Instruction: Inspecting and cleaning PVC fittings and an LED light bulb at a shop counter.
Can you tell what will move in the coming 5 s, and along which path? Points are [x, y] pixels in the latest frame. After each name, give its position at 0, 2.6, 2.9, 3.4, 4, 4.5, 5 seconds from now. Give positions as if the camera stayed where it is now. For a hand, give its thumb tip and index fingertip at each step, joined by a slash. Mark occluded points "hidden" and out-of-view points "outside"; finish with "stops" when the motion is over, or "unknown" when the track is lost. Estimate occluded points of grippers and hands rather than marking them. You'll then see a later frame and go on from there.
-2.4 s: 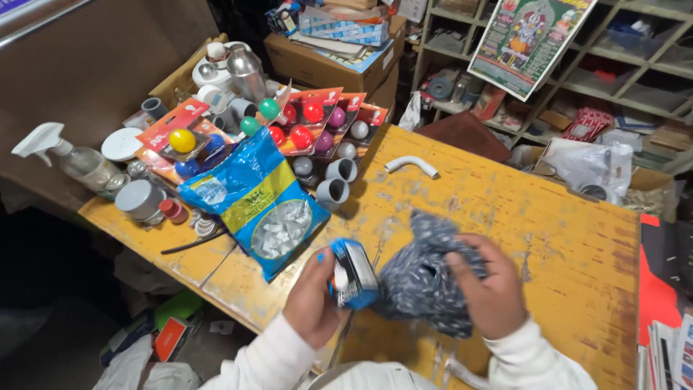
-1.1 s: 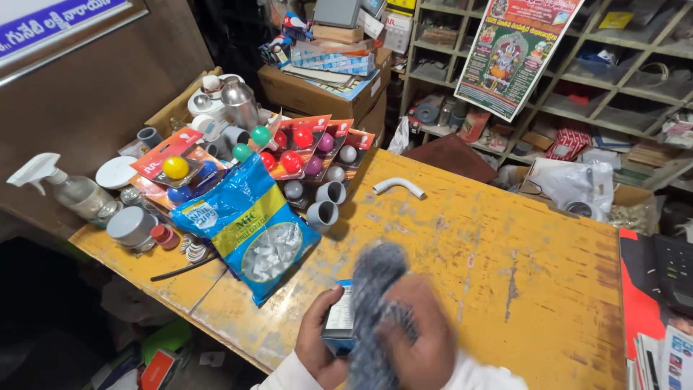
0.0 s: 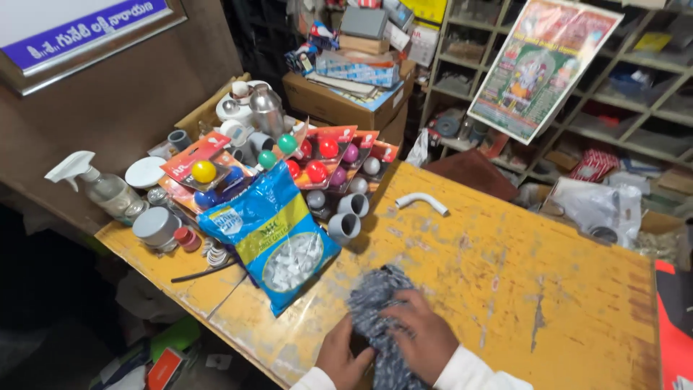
small blue and black box: hidden [395, 215] [419, 224] [392, 216] stops
dark blue patterned cloth: [381, 320] [423, 326] stops
left hand: [372, 349]/[364, 310] [366, 336]/[365, 334] [361, 341]/[357, 327] [357, 336]/[354, 322] [358, 340]/[354, 326] [365, 347]/[357, 343] [372, 349]/[367, 342]
right hand: [402, 319]/[397, 300] [387, 223]/[402, 185] [412, 230]/[429, 201] [391, 224]/[400, 190] [500, 284]/[507, 265] outside/[559, 389] outside

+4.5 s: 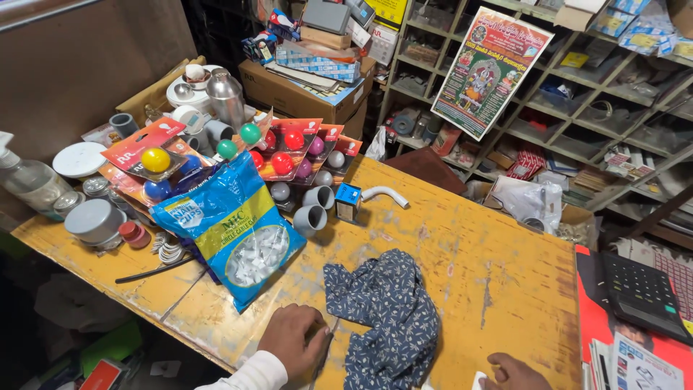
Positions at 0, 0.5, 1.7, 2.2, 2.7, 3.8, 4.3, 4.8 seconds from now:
left hand: [325, 332]/[316, 329] [331, 333]/[325, 327] [344, 305]/[329, 319] [351, 307]/[339, 320] [355, 302]/[342, 317] [359, 305]/[348, 322] [360, 305]/[347, 319] [355, 296]/[341, 311]
right hand: [488, 376]/[499, 357] outside/[506, 370] unknown

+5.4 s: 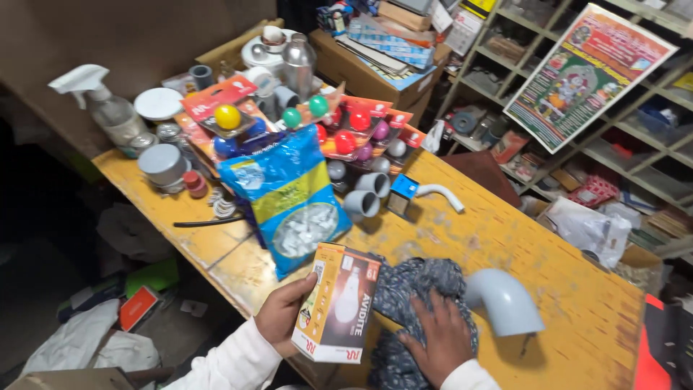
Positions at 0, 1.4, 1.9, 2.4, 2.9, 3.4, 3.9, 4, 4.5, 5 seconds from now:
dark blue patterned cloth: [417, 309] outside [399, 328] [391, 272] [417, 316] [402, 351] [376, 275] [379, 305] [404, 351] [379, 289]
Avidite LED bulb carton: [338, 303] [322, 323] [307, 337] [354, 370] [377, 380] [347, 348] [358, 359] [350, 334] [364, 320] [360, 357]
left hand: [315, 277]/[344, 278] [285, 307]/[321, 296] [269, 322]/[310, 295] [323, 335]/[353, 309] outside/[367, 333] [340, 329]/[335, 305] [334, 322]/[364, 321] [335, 308]/[361, 301] [341, 301]/[361, 276] [344, 303]/[370, 287]
right hand: [412, 328]/[419, 296] [510, 389]/[499, 362] [418, 341]/[416, 318] [429, 276]/[427, 261] [421, 316]/[426, 299] [415, 347]/[410, 314] [387, 344]/[386, 296] [387, 354]/[388, 305] [407, 341]/[405, 321] [369, 340]/[379, 282]

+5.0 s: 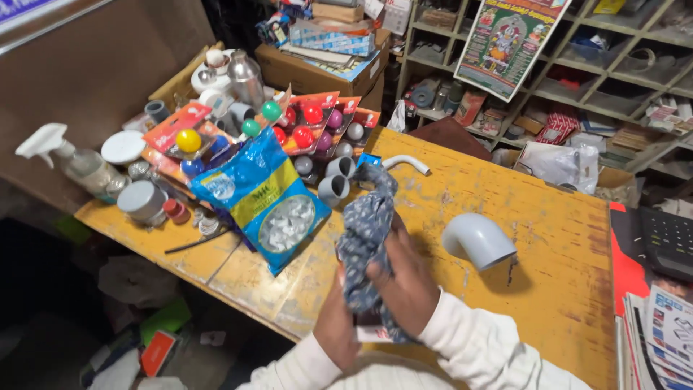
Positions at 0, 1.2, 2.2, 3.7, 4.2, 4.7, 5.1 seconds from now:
dark blue patterned cloth: [368, 244] [488, 293] [397, 189] [405, 257] [387, 212] [381, 206] [381, 206]
Avidite LED bulb carton: [368, 309] [411, 274] [376, 221] [351, 230] [357, 240] [363, 251] [373, 247]
left hand: [342, 266]/[362, 247] [379, 272]/[409, 262] [378, 241]/[400, 233] [340, 228]/[348, 224] [359, 240]/[387, 240] [344, 242]/[372, 255] [379, 301]/[374, 244]
right hand: [364, 280]/[364, 234] [457, 321]/[446, 285] [393, 259]/[408, 229] [436, 319]/[420, 298] [403, 285]/[417, 262] [396, 292]/[417, 245] [387, 285]/[410, 246]

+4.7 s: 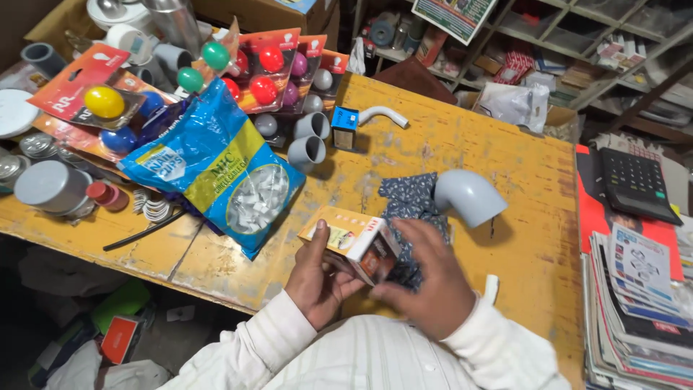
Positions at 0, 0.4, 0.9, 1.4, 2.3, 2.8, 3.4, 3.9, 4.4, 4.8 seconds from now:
dark blue patterned cloth: [415, 217] [415, 217] [415, 217] [415, 217] [415, 217] [402, 235] [430, 245] [337, 257] [312, 261] [351, 258]
Avidite LED bulb carton: [350, 245] [378, 257] [361, 250] [384, 260] [342, 232] [314, 223] stops
white LED bulb: hidden hidden hidden [369, 262] [435, 245] [336, 253] [330, 252] hidden hidden hidden
left hand: [317, 225]/[350, 233] [367, 290]/[357, 229] [355, 292]/[345, 246] [360, 302]/[356, 232] [321, 248]/[337, 198] [324, 227]/[351, 226] [300, 217]/[344, 224] [357, 241]/[390, 234] [373, 271]/[397, 268] [379, 293]/[360, 268]
right hand: [386, 280]/[406, 225] [375, 273]/[398, 226] [406, 258]/[417, 222] [379, 284]/[390, 252] [474, 232]/[445, 219] [418, 257]/[431, 231] [518, 252]/[504, 257] [374, 268]/[366, 251] [381, 289]/[387, 249] [385, 245]/[375, 246]

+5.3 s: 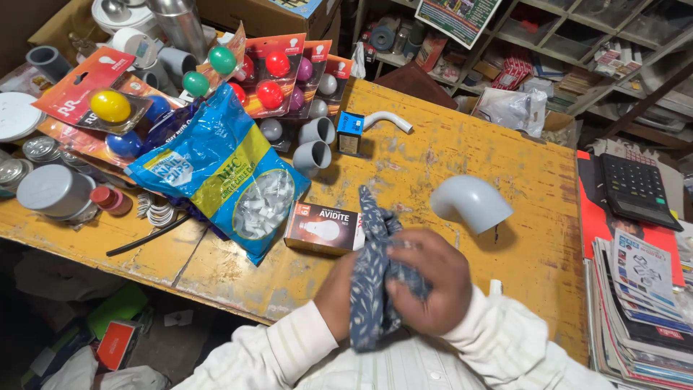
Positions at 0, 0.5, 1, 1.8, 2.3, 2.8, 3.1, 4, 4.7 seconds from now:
dark blue patterned cloth: [376, 271] [329, 290] [341, 277] [359, 283] [374, 326] [489, 317] outside outside outside
white LED bulb: hidden hidden hidden hidden hidden [353, 256] [382, 264] [410, 320] [448, 356]
left hand: [387, 283]/[392, 257] [392, 286]/[405, 262] [376, 256]/[383, 239] [382, 265]/[389, 248] [378, 258]/[394, 246] [326, 257]/[362, 247] [355, 267]/[367, 236] [414, 346]/[376, 290] [453, 363]/[424, 332]
right hand: [390, 281]/[390, 251] [380, 298]/[377, 266] [388, 259]/[393, 233] [378, 269]/[376, 244] [382, 269]/[381, 238] [462, 218]/[431, 225] [525, 251]/[470, 236] [540, 261]/[497, 248] [502, 328]/[488, 314]

